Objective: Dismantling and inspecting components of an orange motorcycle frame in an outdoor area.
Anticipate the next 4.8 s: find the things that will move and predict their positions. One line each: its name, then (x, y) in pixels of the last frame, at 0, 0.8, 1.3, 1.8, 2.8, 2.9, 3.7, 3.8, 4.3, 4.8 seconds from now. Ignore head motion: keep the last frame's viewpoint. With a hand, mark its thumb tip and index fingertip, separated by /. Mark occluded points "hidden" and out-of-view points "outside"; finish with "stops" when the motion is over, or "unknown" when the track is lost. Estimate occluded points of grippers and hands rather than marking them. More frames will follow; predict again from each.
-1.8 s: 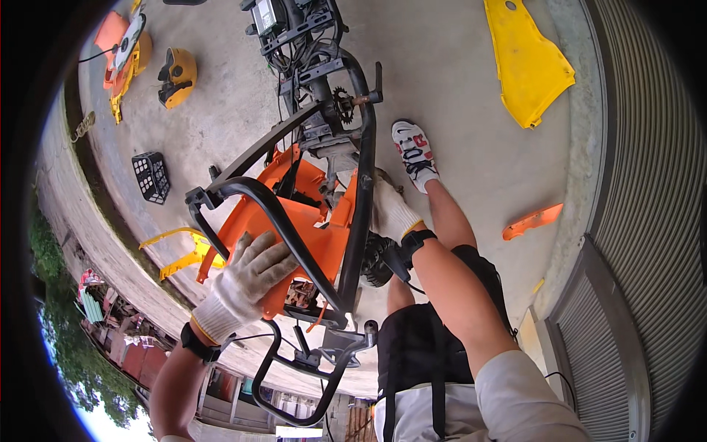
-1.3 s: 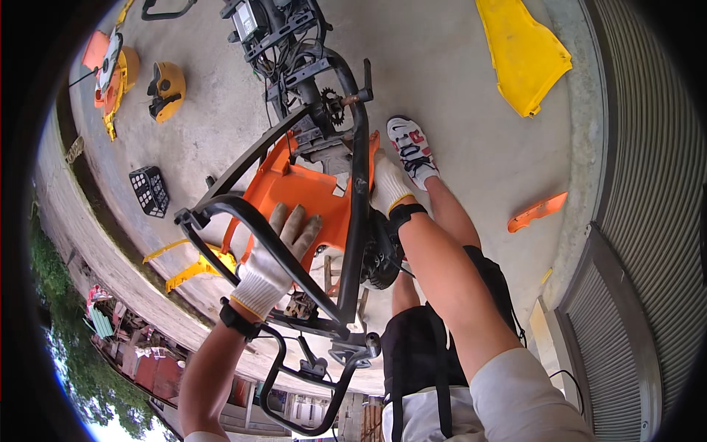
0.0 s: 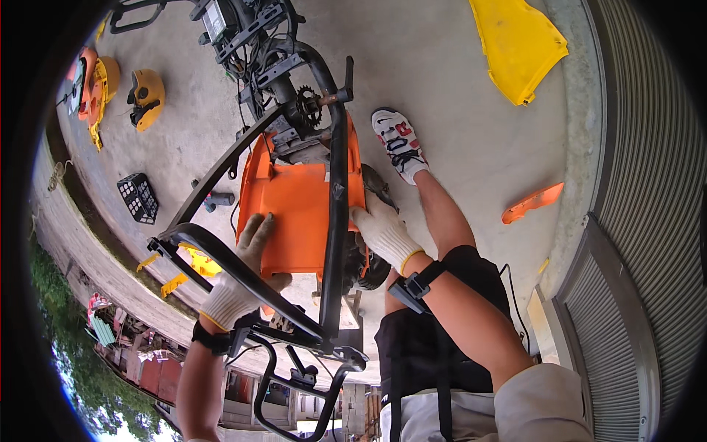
orange plastic inner fender panel: (296, 212) (293, 237) (296, 235) (292, 239) (282, 248) (282, 249) (275, 253) (272, 253) (279, 246) (282, 251)
left hand: (284, 281)/(268, 218) (243, 253)/(235, 244) (240, 267)/(238, 268) (231, 269)/(229, 261) (238, 282)/(227, 266) (239, 279)/(234, 267) (251, 282)/(242, 268) (249, 279)/(239, 265) (255, 287)/(238, 271) (253, 289)/(243, 274)
right hand: (350, 210)/(355, 198) (355, 225)/(366, 214) (283, 167)/(302, 170) (266, 139)/(275, 133) (274, 138)/(271, 127) (264, 138)/(261, 129) (273, 146)/(267, 133) (276, 146)/(271, 134) (270, 148)/(271, 137) (261, 156)/(260, 150)

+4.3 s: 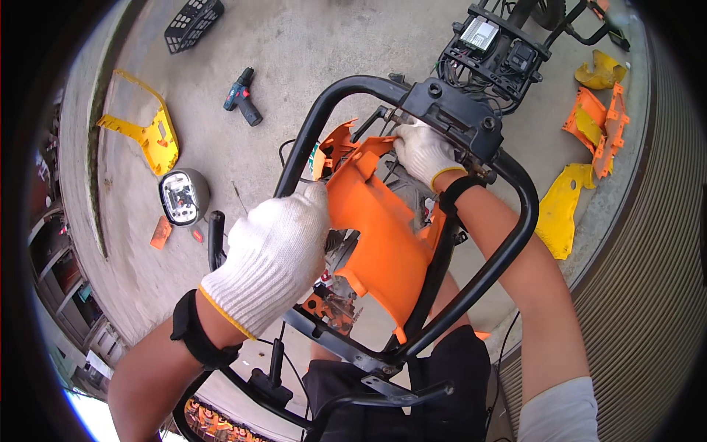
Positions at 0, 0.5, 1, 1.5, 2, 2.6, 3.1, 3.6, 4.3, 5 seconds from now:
orange plastic inner fender panel: (379, 232) (373, 238) (380, 247) (361, 238) (365, 243) stops
left hand: (304, 243)/(298, 206) (302, 243)/(301, 216) (319, 247)/(305, 196) (199, 396)/(204, 387) (250, 412)/(256, 405) (253, 424)/(256, 418) (181, 357)/(186, 355) (97, 268)/(101, 270) (88, 133)/(110, 113) (326, 169)/(348, 171)
right hand: (398, 141)/(401, 135) (384, 137)/(385, 132) (328, 181)/(338, 173) (405, 170)/(399, 143) outside (263, 435)/(276, 419) (313, 410)/(324, 392) (340, 424)/(351, 404) (319, 420)/(329, 415) outside

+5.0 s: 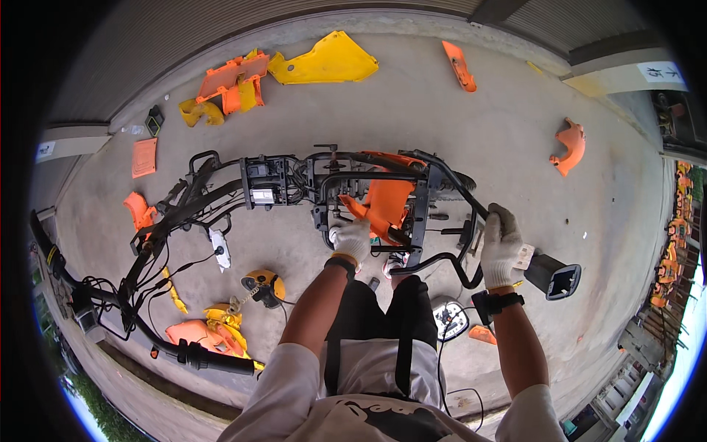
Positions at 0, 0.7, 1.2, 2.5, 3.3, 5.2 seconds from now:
orange plastic inner fender panel: (387, 201) (381, 211) (374, 220) (376, 213) (384, 201) (387, 193)
left hand: (365, 236)/(362, 226) (352, 237)/(352, 233) (349, 229)/(352, 225) (369, 236)/(368, 237) (393, 237)/(372, 224) (395, 215)/(383, 224)
right hand: (493, 215)/(491, 208) (405, 301)/(401, 294) (434, 237)/(420, 232) (425, 222)/(415, 228) stops

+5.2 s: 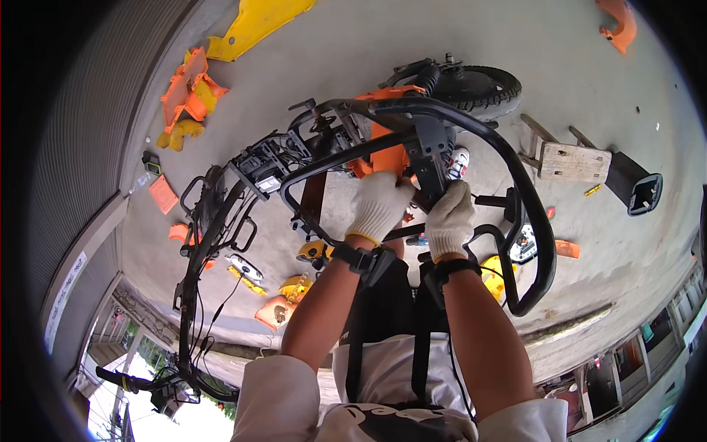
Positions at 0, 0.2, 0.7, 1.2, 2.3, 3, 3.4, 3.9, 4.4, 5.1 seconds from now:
left hand: (407, 176)/(396, 191) (414, 185)/(405, 188) (331, 253)/(344, 232) (371, 190)/(376, 190) (392, 188)/(397, 183) (382, 220)/(386, 219) (384, 217)/(372, 209) (384, 219)/(366, 211) (387, 216)/(369, 209) (390, 217)/(366, 212)
right hand: (456, 184)/(448, 188) (455, 184)/(448, 188) (458, 182)/(451, 188) (461, 180)/(452, 186) (465, 179)/(457, 184) (463, 178)/(457, 180) (418, 317)/(413, 294) (532, 326)/(510, 311) (464, 407)/(446, 391) (652, 155)/(561, 91)

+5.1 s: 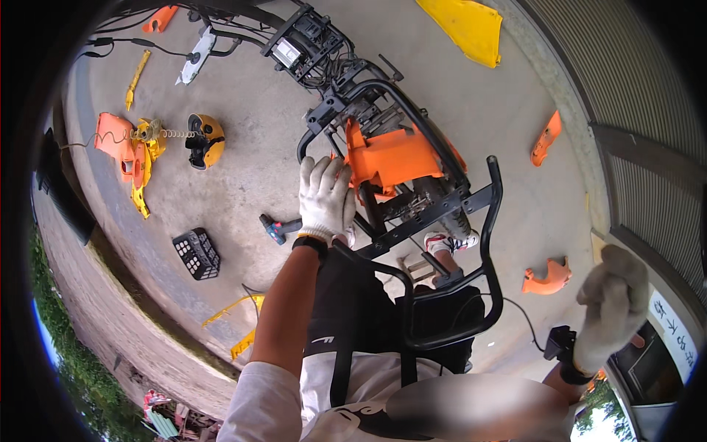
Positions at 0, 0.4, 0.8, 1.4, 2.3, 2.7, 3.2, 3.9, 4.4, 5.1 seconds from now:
orange plastic inner fender panel: (395, 157) (395, 157) (395, 157) (397, 154) (393, 136) (394, 150) (367, 185) (355, 179) stops
left hand: (351, 192)/(350, 168) (297, 209)/(280, 191) (332, 203)/(338, 198) (331, 238)/(329, 234) (318, 222)/(312, 208) (309, 225)/(312, 205) (347, 207)/(344, 198) (386, 209)/(368, 189) (374, 215)/(361, 199) (390, 209)/(362, 180)
right hand: (613, 280)/(606, 256) (491, 162)/(481, 158) (447, 145)/(450, 138) (441, 147)/(432, 132) (435, 114)/(423, 117) (451, 149)/(457, 128) (436, 191)/(438, 172) (396, 165)/(384, 160) (392, 161)/(387, 156) (390, 159)/(387, 146)

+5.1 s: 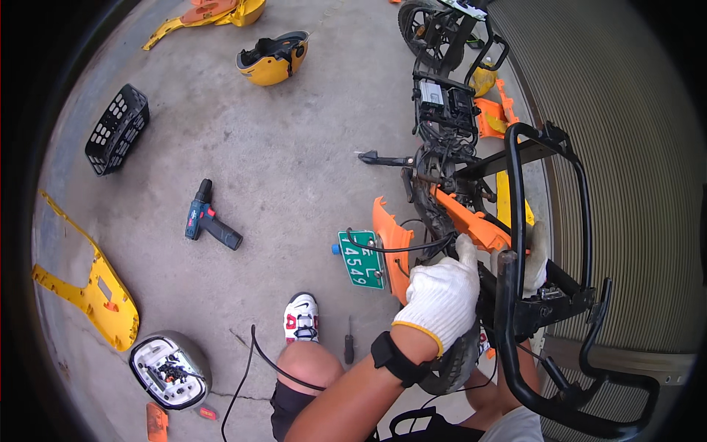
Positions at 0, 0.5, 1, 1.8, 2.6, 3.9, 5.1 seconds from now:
orange plastic inner fender panel: (478, 227) (479, 230) (498, 240) (493, 230) (517, 238) (499, 230) (500, 233)
left hand: (457, 299)/(458, 238) (447, 293)/(455, 241) (445, 278)/(459, 229) (437, 290)/(436, 265) (445, 269)/(452, 247) (451, 289)/(465, 247) (446, 278)/(474, 239)
right hand: (506, 239)/(536, 219) (510, 258)/(506, 241) (511, 262)/(528, 238) (500, 232)/(513, 219) (520, 213)/(522, 197) (495, 239)/(509, 223) (487, 249)/(497, 229)

